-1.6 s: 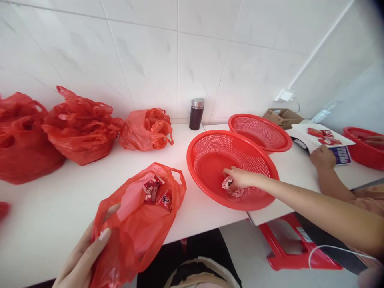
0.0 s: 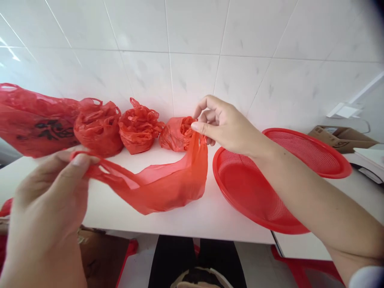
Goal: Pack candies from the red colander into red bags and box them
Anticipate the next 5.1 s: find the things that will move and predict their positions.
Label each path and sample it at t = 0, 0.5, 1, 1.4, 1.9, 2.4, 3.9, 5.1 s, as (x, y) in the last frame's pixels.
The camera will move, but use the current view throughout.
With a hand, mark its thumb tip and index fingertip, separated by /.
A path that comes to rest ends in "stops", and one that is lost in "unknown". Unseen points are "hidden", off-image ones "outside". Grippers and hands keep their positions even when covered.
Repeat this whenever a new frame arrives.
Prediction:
red plastic bag: (165, 184) (166, 192) (167, 190) (180, 198) (155, 189) (168, 213) (170, 187) (105, 180)
left hand: (88, 157)/(88, 158) (174, 155)/(173, 168) (171, 176)/(178, 181) (163, 166)/(171, 162) (115, 177)/(120, 181) (150, 182)/(155, 189) (151, 166)/(153, 172) (103, 152)/(105, 163)
right hand: (191, 128)/(196, 124) (165, 154)/(162, 143) (179, 173)/(174, 171) (175, 168)/(172, 172) (205, 190)/(212, 205) (181, 200)/(185, 185) (193, 181)/(201, 189) (189, 191)/(191, 192)

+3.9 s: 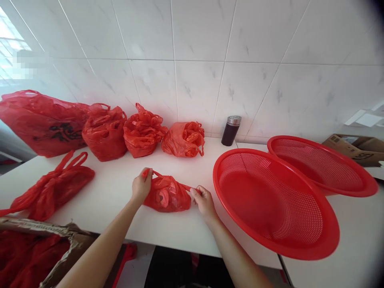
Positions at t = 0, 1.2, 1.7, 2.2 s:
red plastic bag: (168, 194) (103, 184) (78, 188) (74, 194)
left hand: (151, 171)/(152, 178) (104, 156)/(105, 167) (91, 188)/(83, 178) (86, 184)/(91, 184)
right hand: (192, 190)/(199, 199) (187, 201)/(189, 201) (183, 205)/(185, 207) (183, 206)/(184, 207)

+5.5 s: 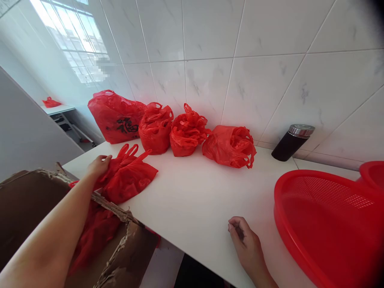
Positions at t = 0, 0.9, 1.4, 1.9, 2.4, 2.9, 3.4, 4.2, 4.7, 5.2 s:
red plastic bag: hidden hidden (131, 177) (133, 177) (149, 167) stops
red plastic bag: hidden hidden hidden hidden hidden hidden hidden (231, 156) (250, 189) (231, 218)
red bag stuffed with bags: (229, 146) (229, 146) (229, 146) (229, 146) (229, 146) (229, 146) (229, 146) (227, 146) (230, 146) (238, 146)
red colander: (336, 232) (336, 232) (336, 232) (336, 232) (336, 232) (328, 247) (368, 226) outside stops
red colander: (373, 174) (373, 174) (373, 174) (373, 174) (373, 174) outside outside stops
right hand: (230, 226)/(229, 227) (230, 226)/(230, 228) (230, 226)/(230, 229) (241, 251)/(235, 256) outside outside unknown

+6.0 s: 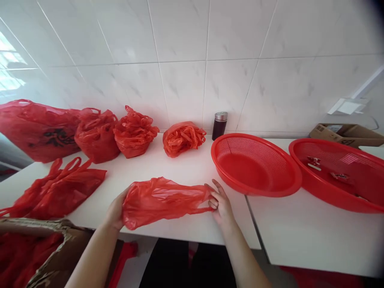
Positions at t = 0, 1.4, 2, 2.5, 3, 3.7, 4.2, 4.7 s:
red plastic bag: (165, 202) (182, 202) (191, 204) (188, 199) stops
crumpled red plastic bag: hidden hidden (179, 135) (175, 122) (189, 124) (180, 132) (200, 154) (200, 154)
red bag stuffed with bags: (184, 138) (184, 138) (184, 138) (180, 142) (170, 137) stops
right hand: (212, 191)/(214, 181) (196, 224)/(187, 192) (181, 149)/(178, 148) (177, 120)/(174, 121) (206, 106)/(204, 100) (188, 136)/(188, 122) (246, 150)/(248, 141) (333, 187)/(346, 191)

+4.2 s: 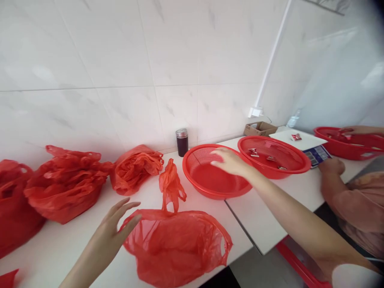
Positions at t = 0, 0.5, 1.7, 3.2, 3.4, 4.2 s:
red plastic bag: (175, 246) (175, 246) (175, 246) hidden (183, 281) (181, 262)
red colander: (274, 156) (274, 155) (228, 165) (222, 179) stops
red and gold candy packets: hidden hidden (219, 187) (210, 189) (188, 228) (190, 241)
red and white candy packet: hidden hidden (211, 178) (211, 178) (211, 178) (202, 180)
left hand: (138, 215)/(138, 202) (159, 225)/(160, 212) (195, 195)/(192, 188) unknown
right hand: (214, 162)/(213, 154) (272, 169)/(278, 169) (280, 201)/(282, 196) (212, 196)/(201, 182) (185, 252)/(165, 208) (206, 182)/(195, 177)

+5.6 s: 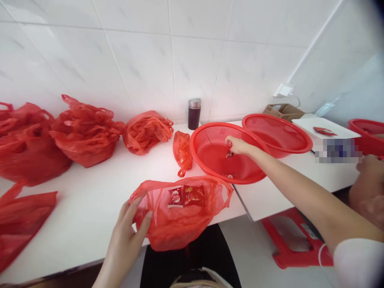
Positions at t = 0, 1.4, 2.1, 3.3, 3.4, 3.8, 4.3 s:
red plastic bag: (179, 212) (170, 216) (170, 215) (154, 219) (159, 231) (173, 240) (160, 198)
small red wrapped candy: (230, 176) (228, 170) (199, 172) hidden hidden hidden hidden
left hand: (149, 211)/(145, 192) (136, 216)/(119, 195) (135, 214)/(130, 206) (83, 190)/(95, 154) unknown

